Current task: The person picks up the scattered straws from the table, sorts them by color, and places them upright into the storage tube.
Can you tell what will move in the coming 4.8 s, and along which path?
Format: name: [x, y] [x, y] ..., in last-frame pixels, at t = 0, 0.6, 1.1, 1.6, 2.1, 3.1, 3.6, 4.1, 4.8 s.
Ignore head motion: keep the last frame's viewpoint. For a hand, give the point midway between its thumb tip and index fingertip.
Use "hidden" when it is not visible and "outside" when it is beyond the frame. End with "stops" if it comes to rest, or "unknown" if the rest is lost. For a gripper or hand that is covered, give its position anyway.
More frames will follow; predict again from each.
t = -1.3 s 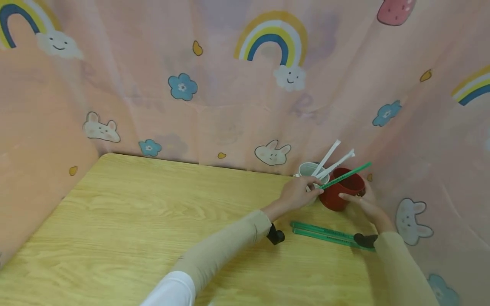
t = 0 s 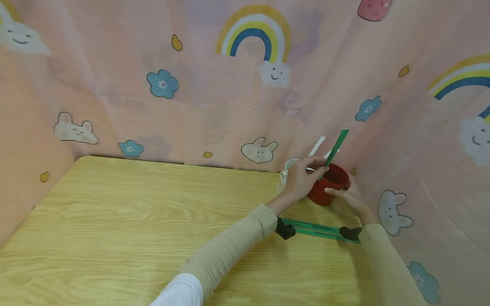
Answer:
green wrapped straw: [332, 155] [337, 162] [338, 162] [345, 164] [350, 183] [355, 181] stops
green wrapped straw: [317, 229] [317, 229] [317, 229] [317, 229] [317, 229] [317, 229] [317, 229] [312, 228] [310, 221]
green wrapped straw: [318, 235] [318, 235] [318, 235] [318, 235] [318, 235] [318, 235] [318, 235] [314, 230] [311, 223]
left hand: [333, 164] [340, 166] [341, 166] [343, 168] [343, 171] [324, 210] [315, 226] [306, 222] [301, 219]

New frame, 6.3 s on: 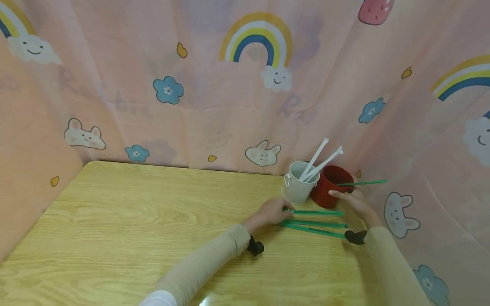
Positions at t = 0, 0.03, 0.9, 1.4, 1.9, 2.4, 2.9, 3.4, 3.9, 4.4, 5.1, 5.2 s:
green wrapped straw: [309, 212] [309, 213] [317, 187] [327, 174] [333, 165] [339, 164] [342, 166] [348, 168] [355, 183] stops
left hand: [300, 211] [300, 211] [306, 198] [319, 185] [332, 174] [341, 167] [347, 167] [348, 171] [346, 173] [337, 183] [322, 217] [320, 222]

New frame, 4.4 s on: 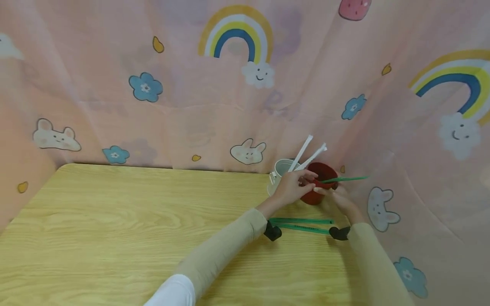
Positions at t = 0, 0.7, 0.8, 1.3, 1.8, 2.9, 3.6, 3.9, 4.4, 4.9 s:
green wrapped straw: [303, 229] [303, 229] [303, 229] [303, 229] [301, 231] [298, 231] [303, 204] [304, 193] [308, 179] [312, 173]
left hand: [322, 180] [307, 215] [305, 219] [300, 226] [295, 225] [286, 226] [289, 212] [293, 206] [306, 191] [311, 182]

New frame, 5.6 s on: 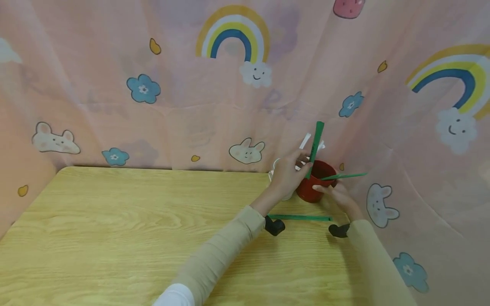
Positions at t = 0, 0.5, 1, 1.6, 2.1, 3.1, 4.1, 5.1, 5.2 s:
green wrapped straw: [313, 154] [322, 161] [325, 168] [336, 178] stops
green wrapped straw: [297, 218] [297, 218] [297, 218] [297, 218] [297, 218] [295, 223] [294, 228] [294, 198] [297, 195]
left hand: [319, 160] [328, 162] [328, 171] [326, 176] [319, 194] [296, 221] [288, 224] [291, 206] [292, 204]

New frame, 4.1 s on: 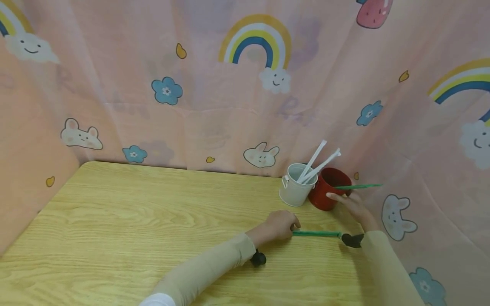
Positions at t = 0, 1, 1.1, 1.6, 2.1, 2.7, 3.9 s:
green wrapped straw: [305, 234] [307, 204] [310, 201] [319, 197] [322, 175] [328, 160] [349, 187]
left hand: [300, 229] [304, 211] [306, 209] [321, 202] [326, 179] [333, 164] [338, 177]

